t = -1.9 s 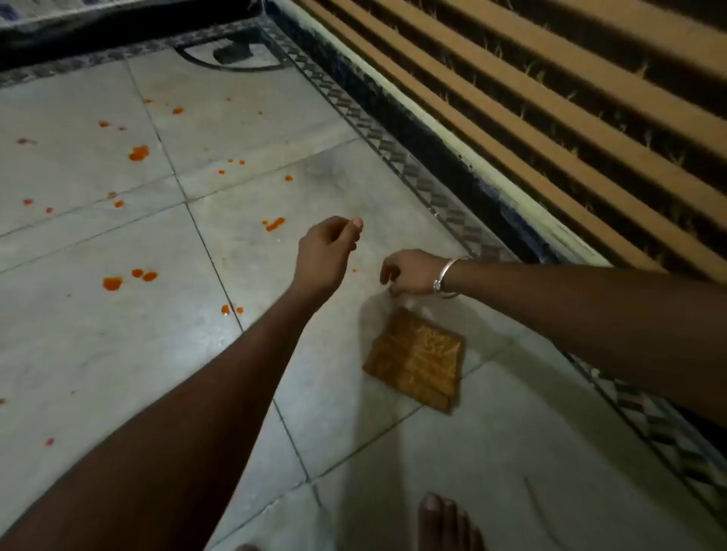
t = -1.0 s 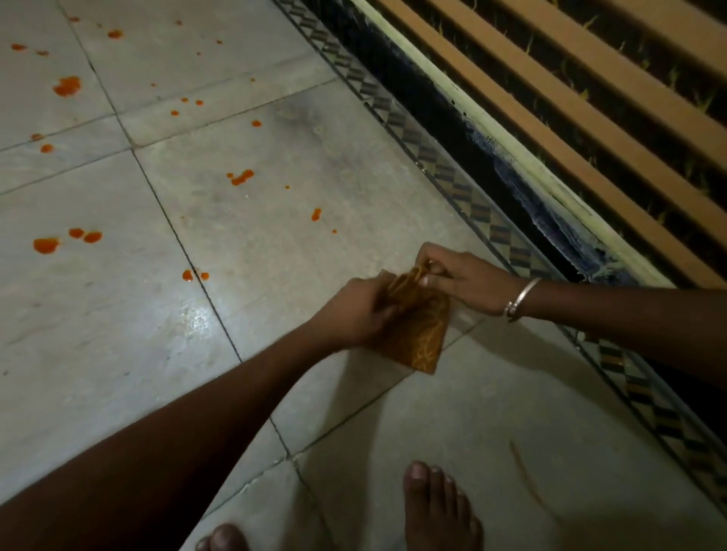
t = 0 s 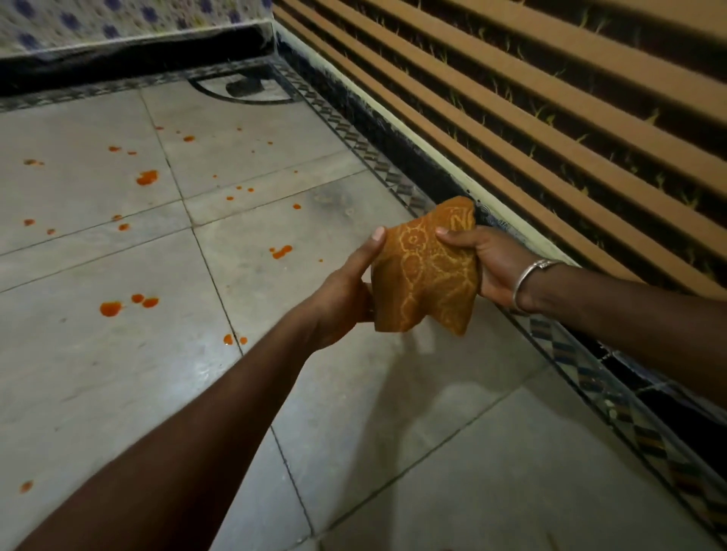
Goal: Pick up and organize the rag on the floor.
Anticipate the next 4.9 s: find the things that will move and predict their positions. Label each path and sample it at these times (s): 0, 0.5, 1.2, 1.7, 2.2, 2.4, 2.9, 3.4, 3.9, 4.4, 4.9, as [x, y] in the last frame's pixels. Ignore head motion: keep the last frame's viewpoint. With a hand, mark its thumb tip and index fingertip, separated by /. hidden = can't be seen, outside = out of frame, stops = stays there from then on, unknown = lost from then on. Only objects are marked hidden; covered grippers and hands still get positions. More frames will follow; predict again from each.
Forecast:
orange patterned rag: [425, 269] [420, 292] [389, 257] [400, 264] [391, 263] [379, 253] [397, 257] [386, 260] [365, 217] [360, 262] [376, 233]
left hand: [387, 232]/[387, 237] [401, 273]/[405, 240] [379, 241]/[360, 235] [390, 228]/[361, 206] [373, 229]/[382, 230] [358, 220]/[366, 218] [387, 227]/[392, 217] [370, 251]/[369, 232] [338, 218]/[360, 195] [338, 249]/[338, 240] [347, 249]/[366, 228]
right hand: [435, 231]/[429, 228] [423, 256]/[422, 245] [408, 246]/[414, 244] [390, 212]/[390, 223] [384, 209]/[387, 227] [390, 237]/[394, 216] [395, 207]/[386, 224] [385, 215]/[370, 210] [380, 187]/[377, 154] [382, 249]/[378, 228] [400, 235]/[396, 218]

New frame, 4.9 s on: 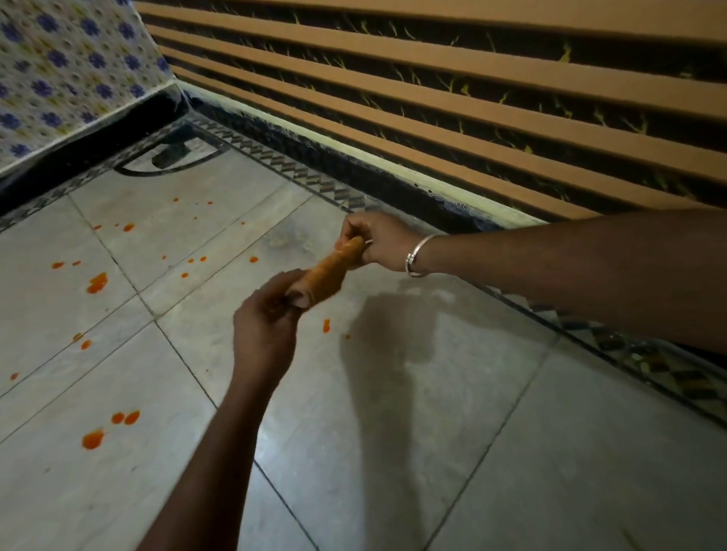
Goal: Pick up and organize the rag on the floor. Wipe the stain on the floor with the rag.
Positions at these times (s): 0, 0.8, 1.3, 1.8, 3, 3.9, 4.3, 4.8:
orange patterned rag: [325, 275] [335, 320] [331, 311] [321, 308] [278, 366] [222, 409] [259, 399] [256, 392]
left hand: [303, 301]/[313, 273] [363, 320]/[352, 290] [362, 305]/[341, 280] [349, 298]/[325, 277] [311, 362]/[285, 345] [259, 387]/[230, 364] [294, 379]/[268, 355] [291, 376]/[264, 353]
right hand: [357, 262]/[346, 247] [387, 310]/[379, 281] [382, 314]/[374, 284] [381, 313]/[374, 283] [383, 317]/[374, 287] [301, 376]/[295, 341] [305, 373]/[295, 341] [308, 371]/[296, 340]

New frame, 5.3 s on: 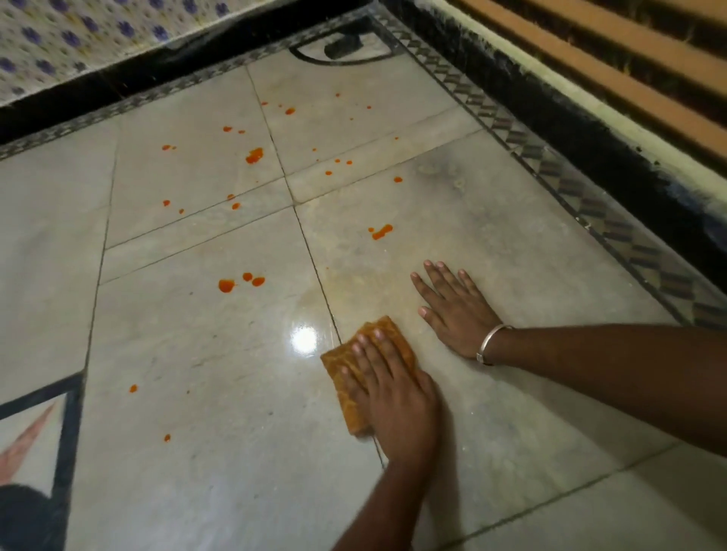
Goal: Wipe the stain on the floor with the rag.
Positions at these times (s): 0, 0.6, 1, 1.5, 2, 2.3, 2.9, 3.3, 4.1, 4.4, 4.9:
orange patterned rag: [368, 371] [487, 286] [460, 220] [368, 216] [298, 216] [281, 209] [314, 155] [341, 183] [369, 215] [378, 236] [387, 228]
left hand: [415, 368]/[375, 334] [438, 268]/[466, 261] [421, 168]/[437, 167] [330, 170]/[339, 170] [232, 151]/[247, 145] [206, 173]/[215, 164] [332, 166]/[299, 135] [328, 169]/[327, 159] [400, 210]/[385, 184] [416, 226]/[392, 204] [424, 222]/[401, 198]
right hand: [423, 308]/[417, 276] [468, 225]/[458, 271] [428, 147]/[442, 187] [376, 186]/[369, 184] [314, 202]/[312, 193] [318, 202]/[286, 191] [309, 142]/[308, 149] [347, 150]/[350, 155] [423, 214]/[427, 186] stops

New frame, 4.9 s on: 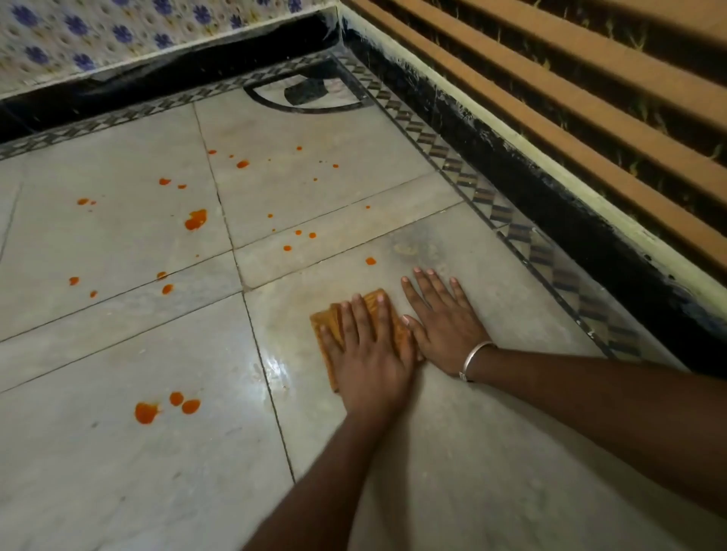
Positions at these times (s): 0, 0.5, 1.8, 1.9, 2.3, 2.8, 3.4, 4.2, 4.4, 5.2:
orange patterned rag: [361, 335] [352, 336] [338, 373] [369, 365] [382, 265] [348, 262] [307, 303] [322, 314] [266, 347] [233, 220]
left hand: [407, 331]/[378, 295] [397, 333]/[365, 296] [357, 376]/[352, 367] [370, 326]/[374, 343] [350, 260]/[362, 259] [388, 265]/[373, 235] [353, 298]/[326, 268] [363, 318]/[339, 282] [304, 340]/[274, 313] [85, 145]/[187, 167]
right hand: [408, 315]/[409, 279] [407, 315]/[409, 278] [411, 314]/[408, 273] [413, 303]/[418, 268] [431, 294]/[438, 261] [417, 289]/[420, 254] [420, 290]/[420, 257] [399, 317]/[402, 279] [401, 318]/[401, 277] [222, 114]/[246, 164]

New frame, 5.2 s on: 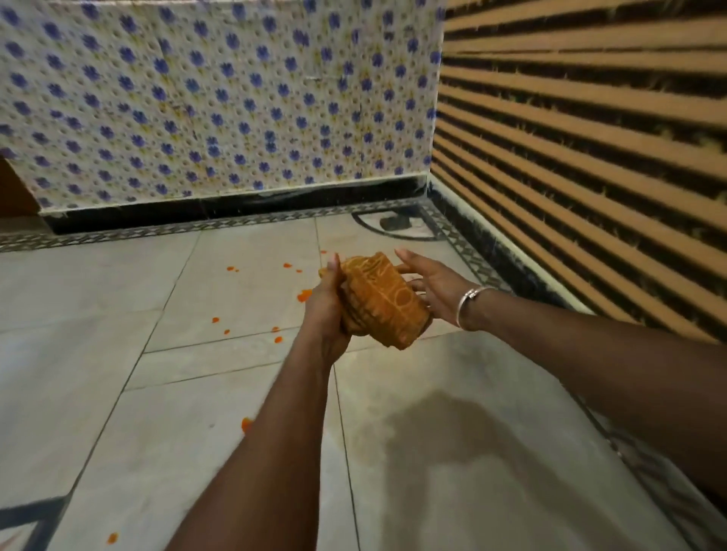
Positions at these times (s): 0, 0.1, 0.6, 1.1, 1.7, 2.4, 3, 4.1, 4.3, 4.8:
orange patterned rag: [381, 298] [364, 284] [303, 290] [213, 334] [227, 334] [212, 369] [211, 356] [262, 417] [258, 412] [252, 408]
left hand: [335, 252]/[361, 267] [324, 239]/[354, 254] [272, 219]/[283, 244] [164, 288]/[181, 301] [243, 371]/[216, 338] [216, 371]/[220, 375] [214, 359]/[213, 346] [284, 404]/[267, 380] [289, 407]/[270, 383] [278, 399]/[258, 379]
right hand: [396, 249]/[390, 270] [380, 236]/[385, 257] [311, 298]/[309, 285] [258, 342]/[239, 344] [225, 318]/[229, 321] [212, 326]/[216, 342] [219, 347]/[214, 351] [302, 399]/[298, 373] stops

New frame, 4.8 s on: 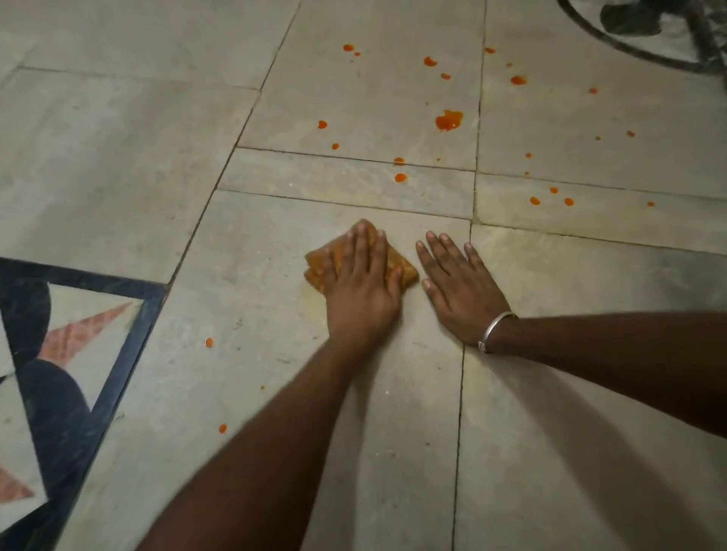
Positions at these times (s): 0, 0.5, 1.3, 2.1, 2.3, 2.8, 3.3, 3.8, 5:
orange patterned rag: [359, 264] [362, 267] [337, 321] [353, 285] [279, 269] [246, 287] [231, 339] [239, 377] [156, 376]
left hand: [394, 266]/[372, 230] [396, 271]/[372, 235] [384, 311]/[337, 286] [333, 240]/[351, 261] [274, 242]/[287, 237] [210, 265]/[233, 260] [257, 331]/[236, 291] [281, 365]/[234, 333] [174, 359]/[132, 353]
right hand: [428, 280]/[424, 244] [428, 280]/[425, 243] [430, 280]/[423, 241] [413, 251]/[413, 232] [353, 257]/[353, 233] [277, 271]/[283, 270] [282, 334]/[278, 291] [295, 343]/[290, 299] [298, 344]/[292, 300]

